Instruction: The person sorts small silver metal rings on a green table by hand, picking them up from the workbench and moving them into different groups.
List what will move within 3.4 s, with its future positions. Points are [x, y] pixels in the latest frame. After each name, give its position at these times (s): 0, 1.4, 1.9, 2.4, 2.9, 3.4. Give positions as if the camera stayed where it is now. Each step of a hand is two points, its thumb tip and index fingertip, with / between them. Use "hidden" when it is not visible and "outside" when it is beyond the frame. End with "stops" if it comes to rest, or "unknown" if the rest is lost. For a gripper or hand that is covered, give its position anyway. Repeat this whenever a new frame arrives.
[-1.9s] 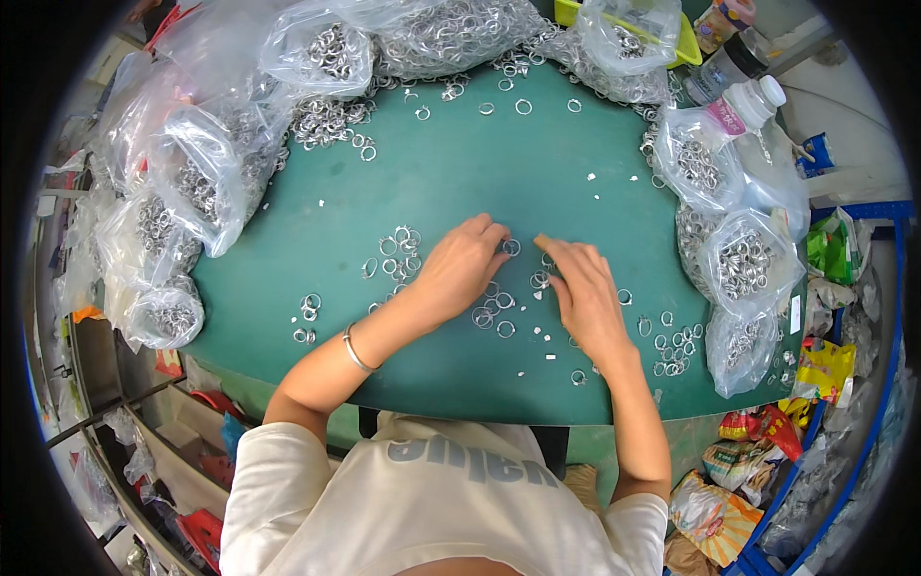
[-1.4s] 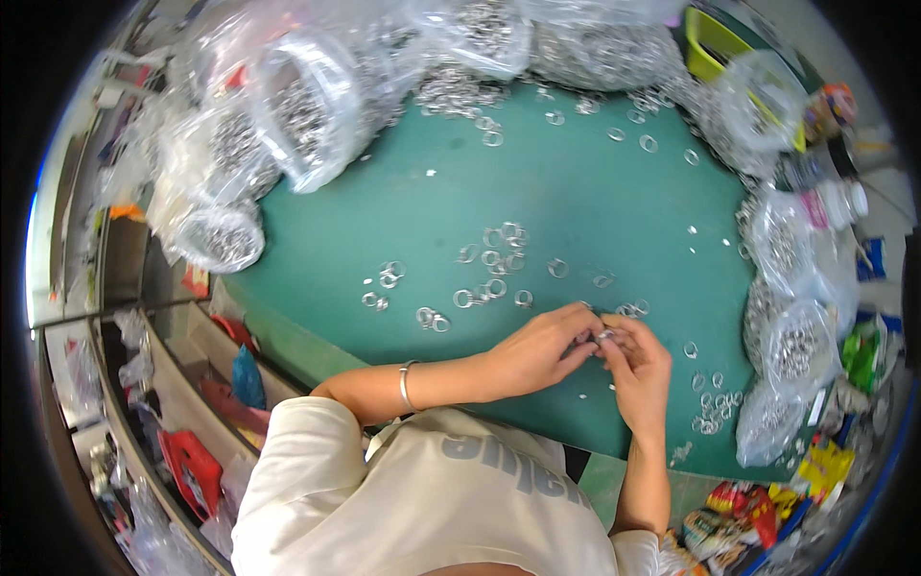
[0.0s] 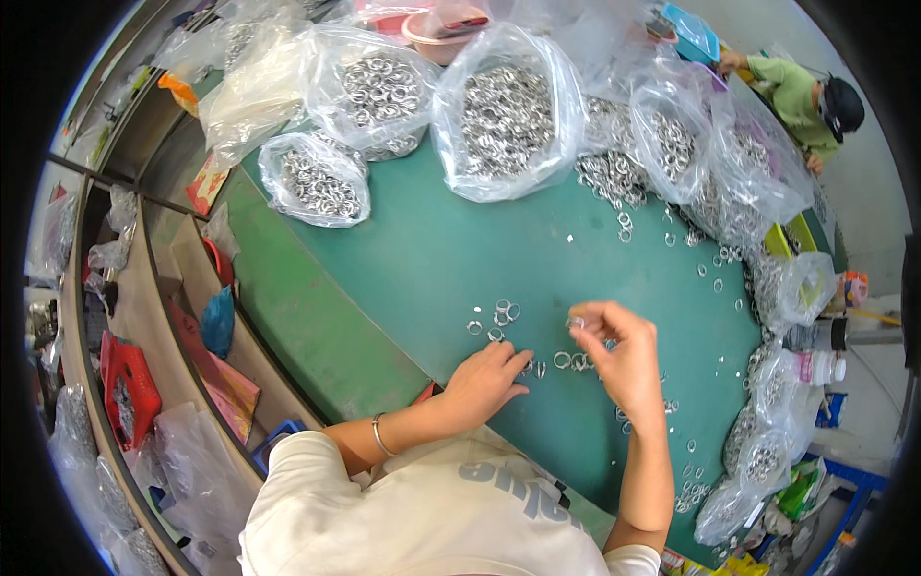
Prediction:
small bunch of silver rings: [531, 367] [527, 371] [548, 377] [559, 375] [562, 382] [727, 387]
left hand: [523, 392]/[530, 354] [529, 379]/[542, 365] [545, 387]/[561, 369] [556, 385]/[577, 371] [559, 382]/[577, 375] [581, 396]/[596, 378]
right hand: [576, 331]/[577, 313] [549, 382]/[554, 359] [563, 388]/[571, 365] [580, 384]/[587, 361] [561, 390]/[559, 362] [720, 383]/[725, 373]

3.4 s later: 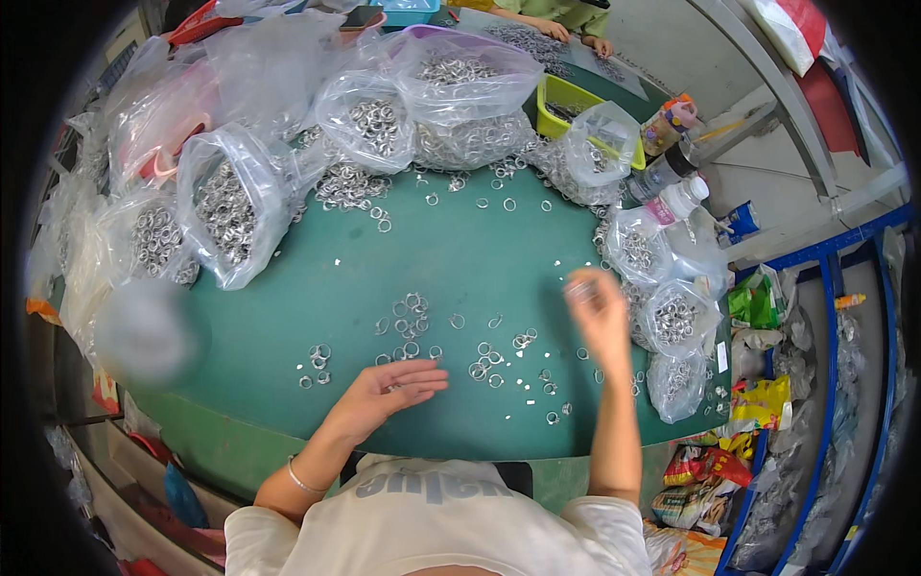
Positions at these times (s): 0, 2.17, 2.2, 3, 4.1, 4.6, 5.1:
small cluster of silver rings: [315, 366] [288, 392] [288, 392] [288, 386] hidden hidden hidden
handful of silver rings: [486, 366] [486, 366] [486, 366] [486, 366] [486, 366] [486, 366] [464, 374]
left hand: [422, 387]/[434, 362] [293, 378]/[292, 366] [292, 380]/[291, 368] [293, 366]/[299, 361] [477, 360]/[490, 345] [444, 366]/[456, 356] [454, 386]/[461, 364]
right hand: [570, 291]/[570, 279] [323, 311]/[315, 323] [318, 312]/[311, 324] [595, 311]/[578, 310] [543, 356]/[542, 336] [526, 364]/[523, 347] [487, 376]/[481, 354]

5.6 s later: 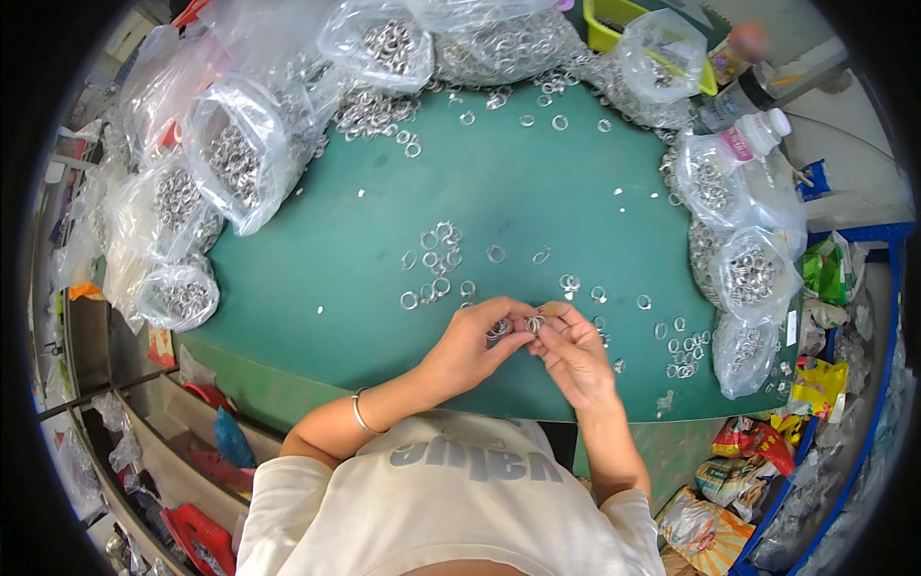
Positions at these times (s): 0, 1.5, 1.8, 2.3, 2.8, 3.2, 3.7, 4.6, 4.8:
handful of silver rings: [499, 330] [272, 254] [167, 230] hidden hidden hidden hidden hidden hidden
bunch of silver rings: hidden hidden hidden [488, 326] [506, 351] [503, 350] [503, 350] [483, 367] [489, 368]
silver ring: [541, 255] [541, 255] [541, 255] [541, 255] [541, 255] [566, 229] hidden hidden hidden
left hand: [528, 340]/[533, 313] [295, 225]/[297, 219] [177, 211]/[174, 208] [458, 326]/[461, 306] [505, 358]/[513, 331] [482, 343]/[486, 319] [479, 330]/[482, 311] [500, 368]/[507, 350] [515, 321]/[524, 299]
right hand: [541, 328]/[538, 306] [545, 332]/[538, 318] [530, 333]/[527, 314] [552, 346]/[561, 320] [556, 284]/[566, 251] [571, 219]/[564, 208] outside [601, 302]/[604, 282] [596, 287]/[596, 275]

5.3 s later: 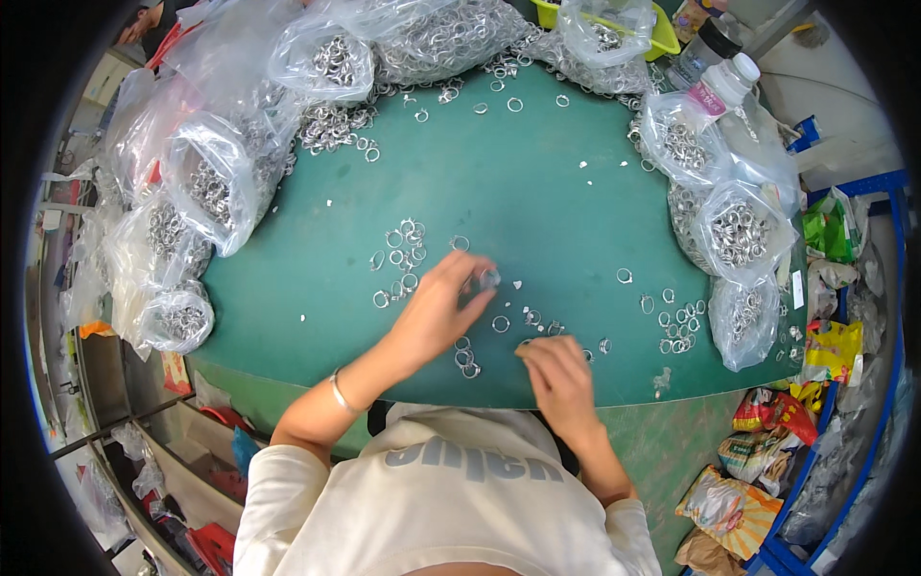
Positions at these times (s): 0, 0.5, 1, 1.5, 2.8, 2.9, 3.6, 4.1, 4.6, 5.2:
bunch of silver rings: [466, 357] [467, 353] [467, 346] [468, 349] hidden hidden hidden [498, 322] [598, 249] [578, 236]
left hand: [489, 296]/[493, 270] [480, 349]/[478, 316] [477, 357]/[473, 315] [460, 368]/[477, 339] [467, 354]/[473, 340] [462, 350]/[469, 336] [469, 353]/[473, 339] [518, 334]/[524, 326] [600, 261]/[604, 244] [590, 250]/[592, 245]
right hand: [531, 363]/[525, 351] [539, 334]/[544, 320] [499, 378]/[495, 353] [482, 381]/[486, 349] [620, 81]/[622, 76] [604, 94]/[607, 88] [719, 146]/[728, 136] [583, 353]/[586, 338] [635, 312]/[647, 291] [613, 293]/[623, 267]

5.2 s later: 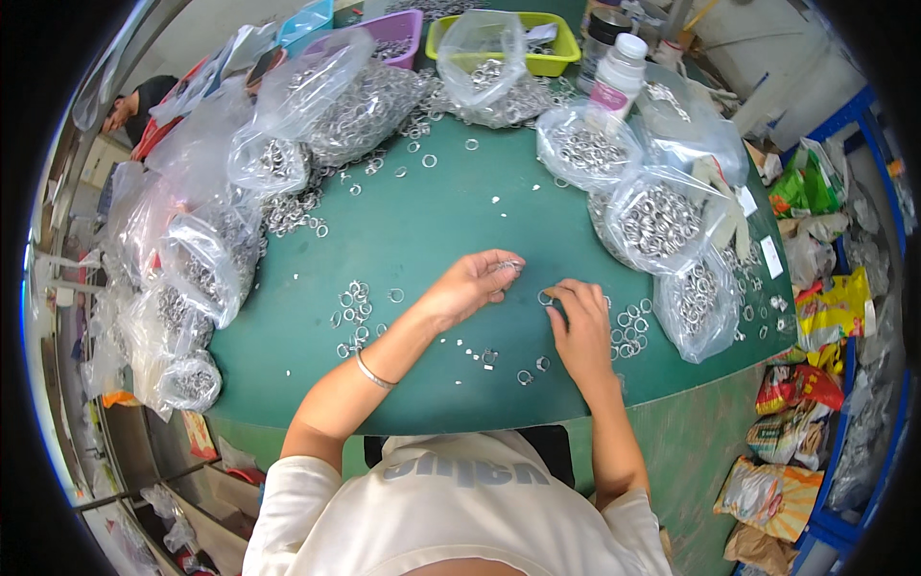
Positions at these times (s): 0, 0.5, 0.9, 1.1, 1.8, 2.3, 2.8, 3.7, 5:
bunch of silver rings: [504, 266] [522, 297] [516, 301] [527, 318] [435, 297] [462, 302] [411, 315] hidden hidden
large cluster of silver rings: [629, 330] [629, 330] [629, 330] [629, 330] [629, 330] [629, 330] [629, 330] [629, 330] [597, 334]
left hand: [516, 276]/[521, 271] [525, 311]/[533, 268] [441, 273]/[455, 264] [405, 280]/[444, 276] [374, 290]/[388, 269] [214, 378]/[217, 367] [267, 348]/[272, 332] [334, 57]/[341, 59] [565, 326]/[579, 311]
right hand: [551, 312]/[553, 285] [548, 273]/[518, 260] [533, 276]/[514, 271] [527, 284]/[514, 295] [425, 258]/[414, 268] [449, 266]/[431, 273] [406, 282]/[395, 291] [526, 335]/[522, 325] [575, 357]/[590, 305]

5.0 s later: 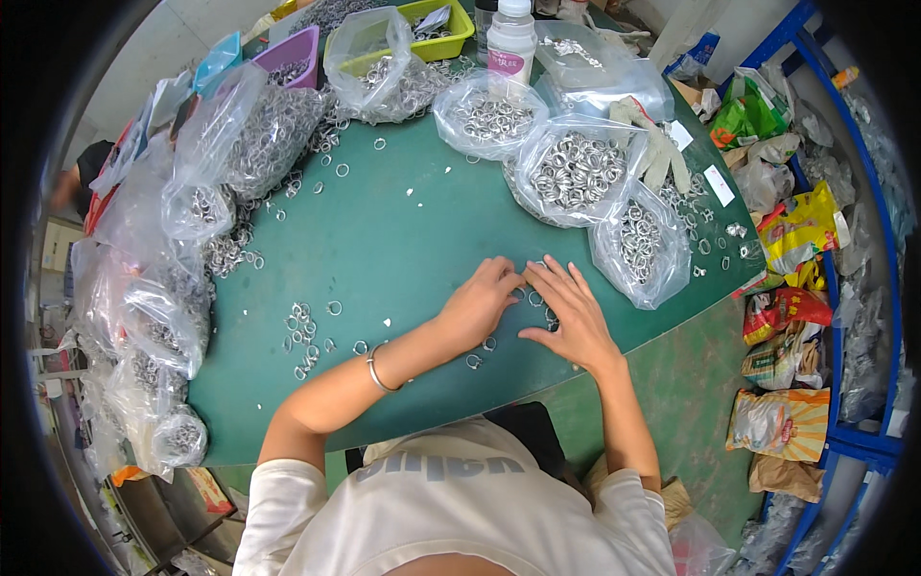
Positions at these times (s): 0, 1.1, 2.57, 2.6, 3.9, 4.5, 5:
large cluster of silver rings: [543, 304] [533, 306] [543, 327] [542, 329] hidden hidden hidden
left hand: [510, 302]/[521, 285] [418, 271]/[420, 253] [531, 445]/[542, 434] [531, 449]/[543, 438] [507, 386]/[525, 388] [438, 360]/[434, 344] [396, 371]/[392, 363]
right hand: [527, 331]/[529, 275] [516, 335]/[529, 270] [523, 351]/[519, 298] [524, 352]/[521, 299] [502, 420]/[494, 419] [467, 352]/[461, 341] [443, 342]/[432, 326]

